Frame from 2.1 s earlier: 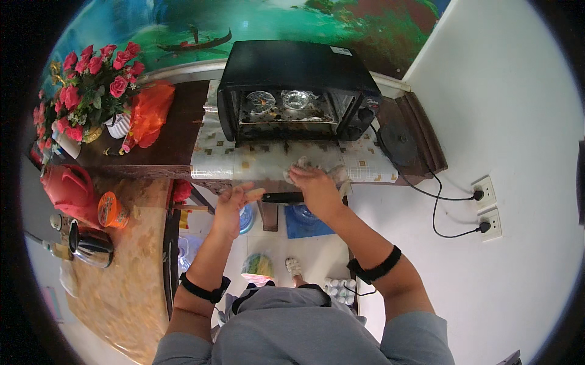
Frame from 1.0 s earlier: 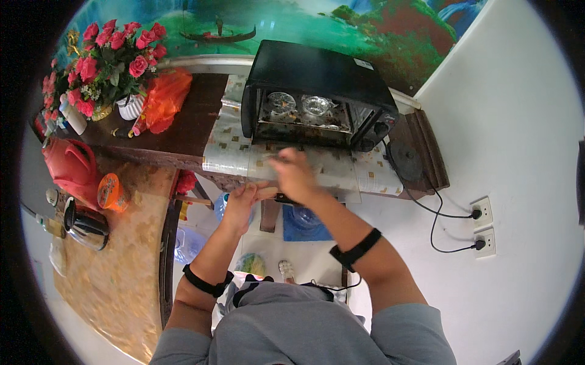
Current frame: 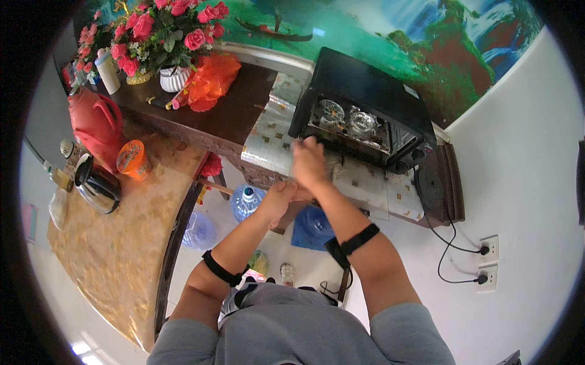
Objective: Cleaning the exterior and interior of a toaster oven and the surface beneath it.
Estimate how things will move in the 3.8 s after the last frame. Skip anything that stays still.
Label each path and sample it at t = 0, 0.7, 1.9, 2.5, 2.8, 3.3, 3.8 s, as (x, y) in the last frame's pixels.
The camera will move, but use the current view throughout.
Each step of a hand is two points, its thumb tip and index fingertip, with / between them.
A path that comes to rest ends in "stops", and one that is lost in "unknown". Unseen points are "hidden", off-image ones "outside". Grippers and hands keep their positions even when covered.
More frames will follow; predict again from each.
beige cleaning rag: (302, 146) (371, 159) (350, 171) (355, 164) (360, 181) (353, 224) (335, 258)
foil-lined baking tray: (350, 125) (350, 125) (350, 125) (349, 129) (354, 141) (337, 175) (304, 224)
round foil cup: (330, 112) (330, 112) (330, 112) (331, 116) (333, 129) (308, 170) (272, 231)
crumpled foil cup: (363, 122) (363, 122) (363, 122) (364, 127) (370, 139) (354, 169) (318, 214)
left hand: (297, 185)/(305, 185) (299, 177)/(301, 176) (298, 179)/(293, 166) (298, 181)/(288, 158) (294, 175)/(284, 154) (276, 163)/(281, 159) (236, 192)/(253, 198)
right hand: (299, 160)/(296, 153) (365, 162)/(365, 160) (350, 154)/(346, 159) (367, 145)/(357, 148) (376, 163)/(363, 163) (363, 199)/(352, 201) (338, 233)/(331, 238)

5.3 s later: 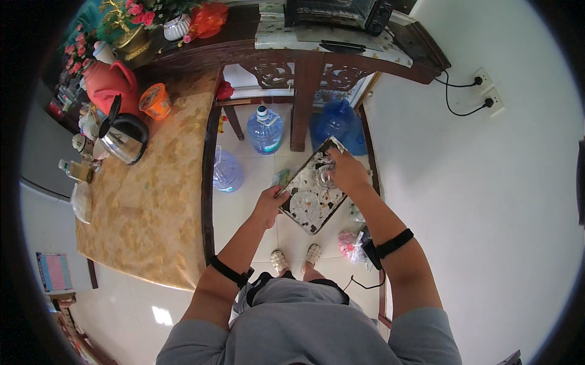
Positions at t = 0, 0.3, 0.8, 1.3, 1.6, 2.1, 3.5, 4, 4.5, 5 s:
beige cleaning rag: hidden hidden (352, 196) (353, 199) (362, 193) (333, 160) (367, 170) stops
foil-lined baking tray: (315, 187) (321, 193) (308, 162) (316, 156) (323, 155) (349, 164) (334, 171) (336, 172) (335, 167) (329, 168)
crumpled foil cup: (326, 175) (340, 174) (343, 190) (302, 218) stops
left hand: (289, 192)/(290, 192) (291, 198)/(293, 196) (282, 180)/(281, 180) (289, 170)/(287, 168) (293, 165)/(291, 164) (307, 175)/(307, 177) (299, 181)/(298, 180) (302, 180)/(300, 181) (298, 178)/(299, 175) (296, 177)/(295, 174)
right hand: (329, 173)/(331, 151) (352, 169)/(355, 161) (353, 189)/(355, 181) (348, 188)/(353, 184) (361, 179)/(365, 182) (330, 166)/(330, 155) (380, 150)/(358, 138) (380, 153)/(363, 142) (387, 151)/(367, 140) (382, 151)/(363, 142)

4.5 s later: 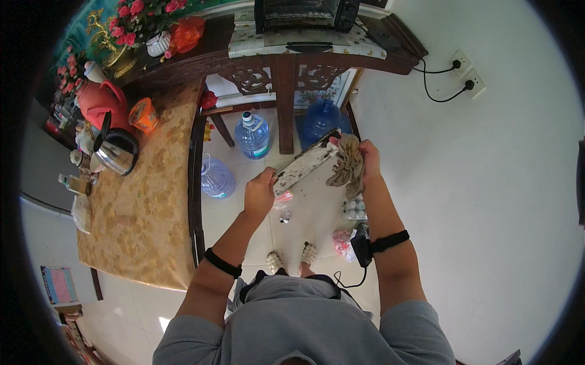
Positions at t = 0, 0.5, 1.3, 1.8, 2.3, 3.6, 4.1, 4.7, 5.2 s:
beige cleaning rag: (347, 165) (346, 166) (347, 185) (347, 196) (334, 193) (332, 188) (342, 176) (340, 182) (321, 174)
foil-lined baking tray: (306, 163) (303, 165) (303, 185) (302, 183) (304, 183) (300, 180) (304, 180) (278, 141) (318, 155)
left hand: (274, 177)/(274, 174) (272, 175)/(271, 173) (270, 180)/(270, 178) (270, 180)/(270, 179) (276, 181)/(275, 180) (271, 180)/(272, 184) (268, 183)/(267, 186) (253, 170)/(256, 161) (286, 170)/(290, 160)
right hand: (360, 144)/(340, 135) (355, 144)/(337, 137) (340, 150)/(340, 146) (324, 160)/(331, 151) (320, 155)/(330, 152) (315, 156)/(323, 151) (335, 135)/(340, 135) (338, 153)/(346, 150) (326, 157)/(325, 154)

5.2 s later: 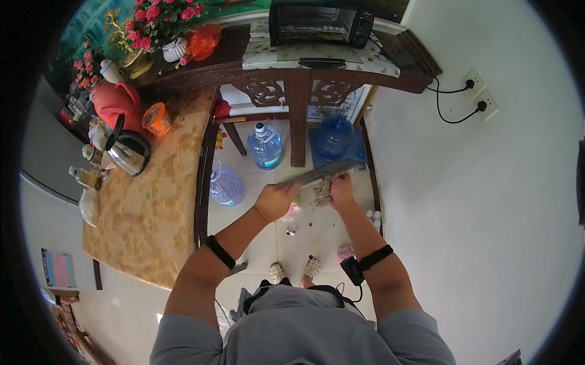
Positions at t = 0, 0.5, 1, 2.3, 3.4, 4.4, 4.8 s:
beige cleaning rag: (324, 192) (336, 185) (332, 172) (338, 60) (287, 61) (266, 89) (324, 56)
foil-lined baking tray: (320, 174) (320, 161) (268, 119) (235, 57) (235, 57) (235, 60) (218, 59)
left hand: (288, 188)/(292, 179) (285, 177)/(286, 171) (235, 138)/(238, 137) (262, 68)/(262, 73) (276, 68)/(283, 71) (233, 79)/(236, 82) (212, 84)/(213, 86)
right hand: (329, 175)/(329, 171) (342, 169)/(342, 167) (324, 146)/(323, 154) (332, 54)/(343, 53) (292, 64)/(289, 57) (261, 68)/(264, 72) (319, 55)/(327, 48)

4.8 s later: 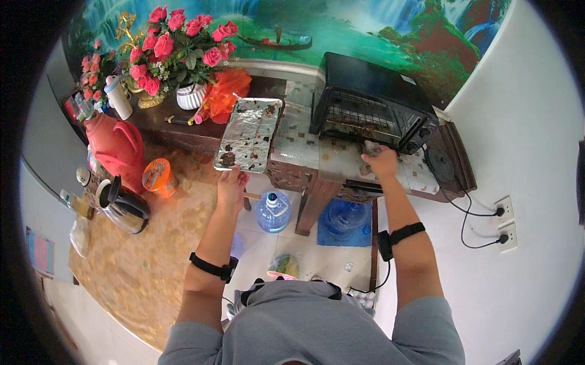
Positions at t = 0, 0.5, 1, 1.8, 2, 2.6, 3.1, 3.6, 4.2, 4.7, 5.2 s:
black toaster oven: (373, 102) (373, 102) (373, 102) (373, 102) (373, 102) (373, 102) (373, 102) (373, 102) (360, 108) (369, 107) (369, 107)
glass oven door with black handle: (360, 166) (360, 166) (360, 166) (360, 166) (360, 166) (363, 162) (368, 122) (368, 121) (352, 126) (370, 120) (370, 120)
beige cleaning rag: (370, 155) (324, 188) (370, 197) (374, 146) (371, 139) (390, 148) (433, 176) (380, 178) (408, 162) (407, 166) (439, 187)
foil-lined baking tray: (249, 135) (268, 134) (349, 153) (362, 115) (360, 112) (357, 114) hidden hidden hidden hidden hidden
left hand: (236, 166)/(237, 168) (228, 163)/(235, 156) (301, 149)/(306, 155) (300, 153)/(304, 155) (297, 157)/(300, 160) (309, 156)/(312, 164) (320, 107)/(321, 105) (318, 153)/(322, 137) (289, 98)/(299, 106) (378, 132)/(381, 125) (434, 190)/(439, 183)
right hand: (366, 153)/(376, 145) (320, 151)/(311, 157) (385, 167)/(376, 169) (383, 129)/(377, 128) (377, 122)/(369, 122) (402, 122)/(394, 126) (452, 161)/(443, 163) (393, 152)/(393, 152) (426, 127)/(412, 134) (418, 158)/(417, 158) (441, 209)/(455, 198)

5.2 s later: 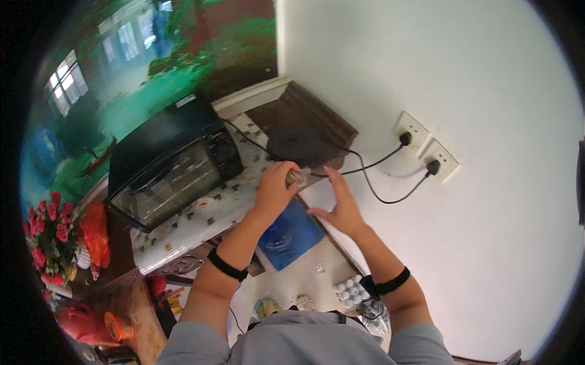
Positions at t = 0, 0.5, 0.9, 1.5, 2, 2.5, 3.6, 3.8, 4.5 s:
beige cleaning rag: (297, 177) (398, 207) (423, 207) (429, 209) (383, 192) (385, 197) (241, 128) (236, 113) hidden
black oven power plug with cord: (405, 139) (405, 139) (403, 137) (401, 147) (388, 162) (349, 197) (69, 116) (92, 119) hidden
left hand: (294, 185)/(294, 173) (362, 187)/(365, 176) (405, 143)/(395, 134) (397, 150)/(388, 143) (369, 161)/(368, 152) (342, 201)/(336, 203) (108, 110)/(112, 111) (110, 135)/(113, 134) (116, 184)/(134, 183)
right hand: (315, 201)/(323, 177) (392, 205)/(397, 198) (417, 202)/(421, 197) (422, 201)/(427, 198) (381, 168)/(381, 172) (381, 175)/(385, 177) (232, 139)/(243, 124) (237, 129)/(230, 108) (229, 113)/(239, 122)

